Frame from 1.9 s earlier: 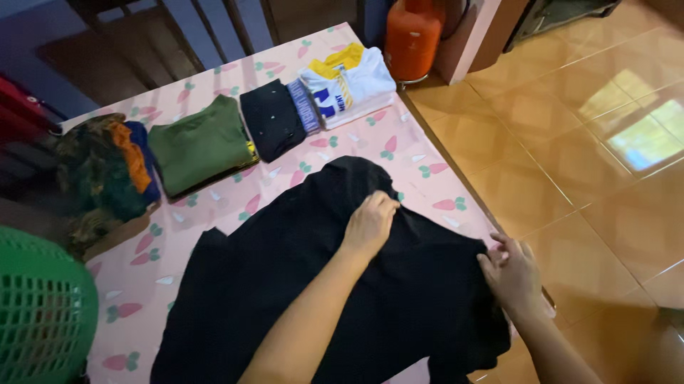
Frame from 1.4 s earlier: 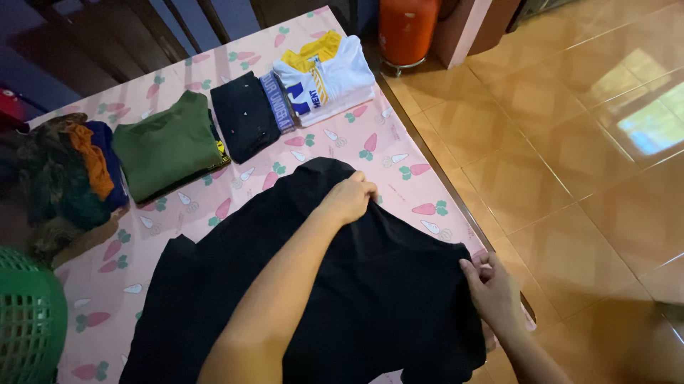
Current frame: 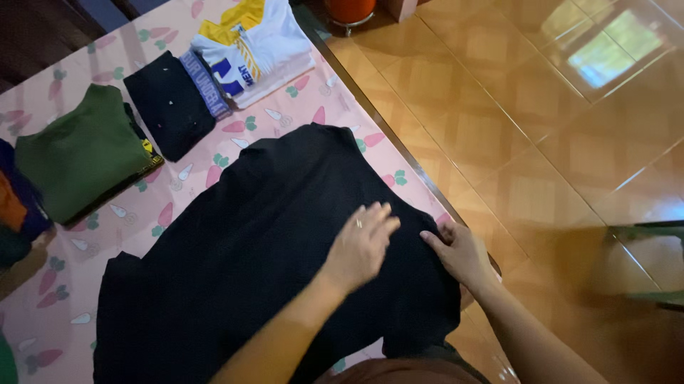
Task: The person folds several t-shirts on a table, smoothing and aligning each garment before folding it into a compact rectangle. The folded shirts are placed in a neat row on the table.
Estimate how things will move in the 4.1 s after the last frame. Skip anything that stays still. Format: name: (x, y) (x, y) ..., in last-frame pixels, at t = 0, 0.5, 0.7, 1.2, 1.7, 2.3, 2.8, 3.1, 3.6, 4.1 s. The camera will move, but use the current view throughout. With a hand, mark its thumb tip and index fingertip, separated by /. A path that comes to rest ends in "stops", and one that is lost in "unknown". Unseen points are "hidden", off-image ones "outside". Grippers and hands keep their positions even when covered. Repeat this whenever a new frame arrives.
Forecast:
black t-shirt: (276, 261) (273, 275) (271, 275) (271, 285) (264, 296) (258, 307) (242, 316) (237, 307) (210, 313) (209, 311)
left hand: (384, 241)/(394, 218) (395, 314)/(405, 279) (393, 313)/(402, 282) (360, 354)/(352, 337) (364, 370)/(360, 353) (282, 350)/(265, 320) outside/(155, 378) outside (70, 297)/(58, 300) (22, 315)/(28, 324)
right hand: (423, 234)/(437, 242) (426, 232)/(428, 207) (431, 230)/(438, 206) (437, 264)/(449, 242) (435, 267)/(435, 249) (289, 350)/(274, 311) (270, 368)/(255, 323) (272, 336)/(263, 305) (186, 208)/(178, 186) (226, 194)/(223, 190)

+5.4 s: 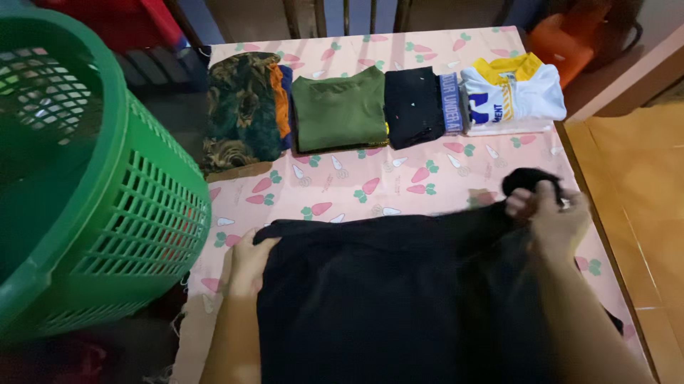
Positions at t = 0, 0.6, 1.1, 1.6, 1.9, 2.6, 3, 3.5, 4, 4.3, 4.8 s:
black t-shirt: (422, 299) (417, 287) (424, 286) (411, 290) (399, 286) (400, 263) (415, 272) (429, 274) stops
left hand: (279, 239)/(277, 231) (269, 225)/(261, 200) (289, 257)/(272, 224) (254, 219)/(246, 213) (223, 193)/(213, 196) (247, 182)/(237, 186) (252, 207)/(239, 200) (269, 269)/(258, 272) (298, 271)/(294, 264) (262, 240)/(258, 240) (285, 271)/(278, 267)
right hand: (544, 178)/(552, 185) (496, 207)/(507, 197) (494, 220)/(486, 196) (521, 199)/(518, 186) (500, 209)/(508, 208) (475, 165)/(475, 159) (433, 201)/(444, 163) (368, 274)/(371, 232) stops

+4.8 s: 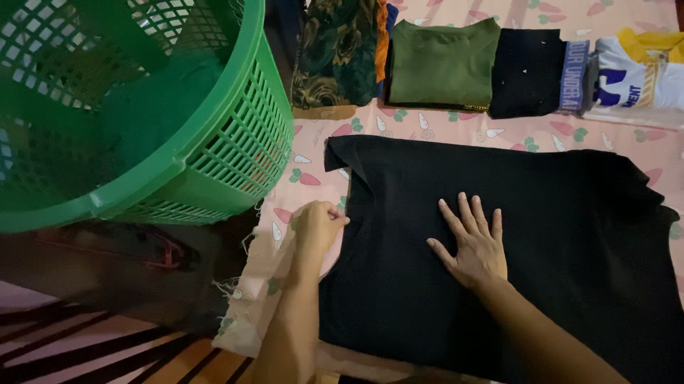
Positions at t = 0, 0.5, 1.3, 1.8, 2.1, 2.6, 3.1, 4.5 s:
left hand: (346, 220)/(340, 215) (321, 194)/(315, 194) (426, 215)/(421, 206) (372, 211)/(361, 213) (368, 222)/(358, 229) (322, 260)/(314, 258) (371, 205)/(365, 202) (341, 249)/(328, 253)
right hand: (426, 241)/(441, 202) (423, 244)/(439, 201) (425, 242)/(438, 200) (425, 241)/(442, 199) (424, 242)/(441, 201) (424, 243)/(441, 202) (425, 241)/(441, 201) (420, 279)/(425, 237)

